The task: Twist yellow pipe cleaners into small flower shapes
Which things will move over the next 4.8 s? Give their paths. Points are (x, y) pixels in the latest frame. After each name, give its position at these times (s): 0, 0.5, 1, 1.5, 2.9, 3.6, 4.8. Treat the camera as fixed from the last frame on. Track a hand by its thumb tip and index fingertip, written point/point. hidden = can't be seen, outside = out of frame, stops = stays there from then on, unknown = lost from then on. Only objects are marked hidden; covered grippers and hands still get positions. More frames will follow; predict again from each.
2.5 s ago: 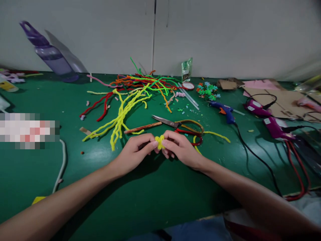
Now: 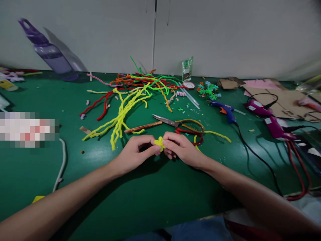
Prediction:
yellow pipe cleaner flower: (160, 143) (159, 143) (159, 137) (159, 141) (176, 116) stops
long yellow pipe cleaner: (195, 141) (195, 141) (195, 141) (195, 141) (195, 141) (195, 141) (213, 117)
left hand: (162, 147)/(157, 155) (162, 147)/(157, 155) (160, 143)/(157, 147) (161, 144)/(157, 149) (162, 157)/(164, 157) (112, 128)/(118, 125) (155, 153)/(153, 136)
right hand: (162, 142)/(166, 150) (160, 143)/(163, 151) (163, 138)/(165, 144) (162, 140)/(165, 146) (192, 110)/(190, 115) (203, 124)/(200, 125) (233, 118)/(221, 110)

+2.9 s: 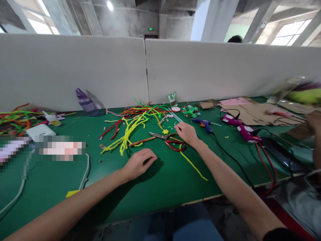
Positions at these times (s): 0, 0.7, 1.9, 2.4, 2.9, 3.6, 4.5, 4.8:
long yellow pipe cleaner: (182, 151) (182, 151) (180, 129) (177, 130) (179, 129) (168, 130) (169, 152) (177, 144)
left hand: (154, 159)/(156, 160) (123, 140)/(126, 140) (148, 154)/(146, 143) (162, 147)/(164, 149) (154, 144)/(158, 147) (162, 147)/(160, 153) (154, 142)/(155, 144) (163, 149)/(163, 142)
right hand: (176, 127)/(176, 131) (188, 136)/(186, 137) (194, 128)/(189, 124) (188, 129)/(185, 129) (195, 124)/(193, 123) (176, 140)/(171, 128) (168, 145)/(165, 147) (166, 146)/(163, 147)

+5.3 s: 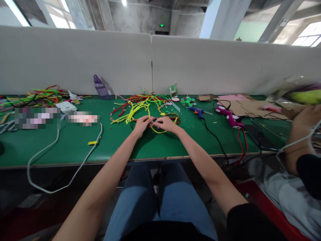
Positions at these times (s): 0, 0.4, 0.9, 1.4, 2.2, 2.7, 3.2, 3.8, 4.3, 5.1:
long yellow pipe cleaner: (160, 133) (151, 140) (150, 141) (151, 136) (151, 137) (151, 137) (151, 137) (150, 141) (176, 132) (169, 128)
red-handled scissors: hidden (167, 118) (166, 117) (164, 116) (163, 116) (162, 116) (168, 116) (160, 115) stops
wooden stick: (150, 119) (150, 119) (150, 119) (150, 119) hidden hidden hidden hidden (148, 120) (148, 111)
left hand: (154, 118)/(154, 120) (156, 119)/(158, 119) (154, 119)/(155, 121) (150, 115)/(150, 117) (152, 117)/(151, 119) (151, 117)/(151, 119) (151, 116)/(151, 118) (157, 121)/(157, 124) (141, 122)/(143, 121) (146, 116)/(147, 112)
right hand: (156, 123)/(158, 127) (170, 119)/(167, 117) (168, 119)/(169, 117) (162, 120)/(165, 115) (160, 121)/(162, 115) (161, 120)/(160, 118) (164, 116)/(168, 117) (156, 119)/(154, 120) (168, 106)/(165, 106) (180, 104)/(175, 103)

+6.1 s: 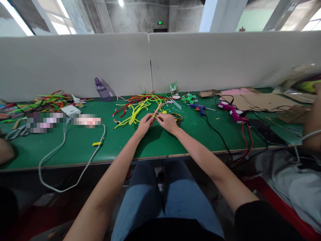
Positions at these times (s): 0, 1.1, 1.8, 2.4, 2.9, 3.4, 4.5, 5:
long yellow pipe cleaner: (171, 116) (163, 112) (171, 108) (170, 113) (177, 119) (174, 129) (158, 116) (156, 117)
wooden stick: (156, 111) (166, 122) (159, 120) (156, 112) (160, 116) (166, 125) (158, 115) (156, 112)
left hand: (155, 117)/(156, 115) (161, 125)/(162, 124) (157, 123)/(157, 122) (153, 117)/(150, 117) (156, 119)/(152, 119) (161, 126)/(157, 127) (154, 119)/(154, 118) (151, 116)/(151, 116)
right hand: (158, 118)/(157, 120) (163, 118)/(163, 117) (159, 116)/(159, 115) (157, 121)/(159, 122) (158, 122)/(160, 123) (161, 118)/(163, 119) (159, 117)/(160, 118) (158, 120)/(162, 122)

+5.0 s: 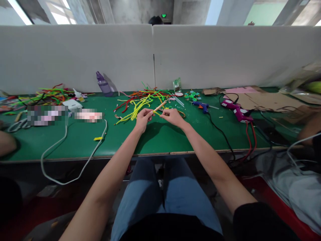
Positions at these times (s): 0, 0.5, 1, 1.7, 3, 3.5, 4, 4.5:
long yellow pipe cleaner: (159, 114) (160, 117) (164, 118) (160, 117) (162, 119) (163, 122) (162, 119) (158, 113)
wooden stick: (158, 108) (164, 115) (168, 123) (160, 117) (165, 117) (168, 123) (164, 120) (159, 110)
left hand: (153, 112)/(153, 112) (159, 118)/(158, 118) (163, 123)/(162, 123) (158, 118)/(160, 117) (160, 120)/(160, 120) (163, 123)/(162, 125) (162, 120)/(162, 121) (155, 114)/(156, 113)

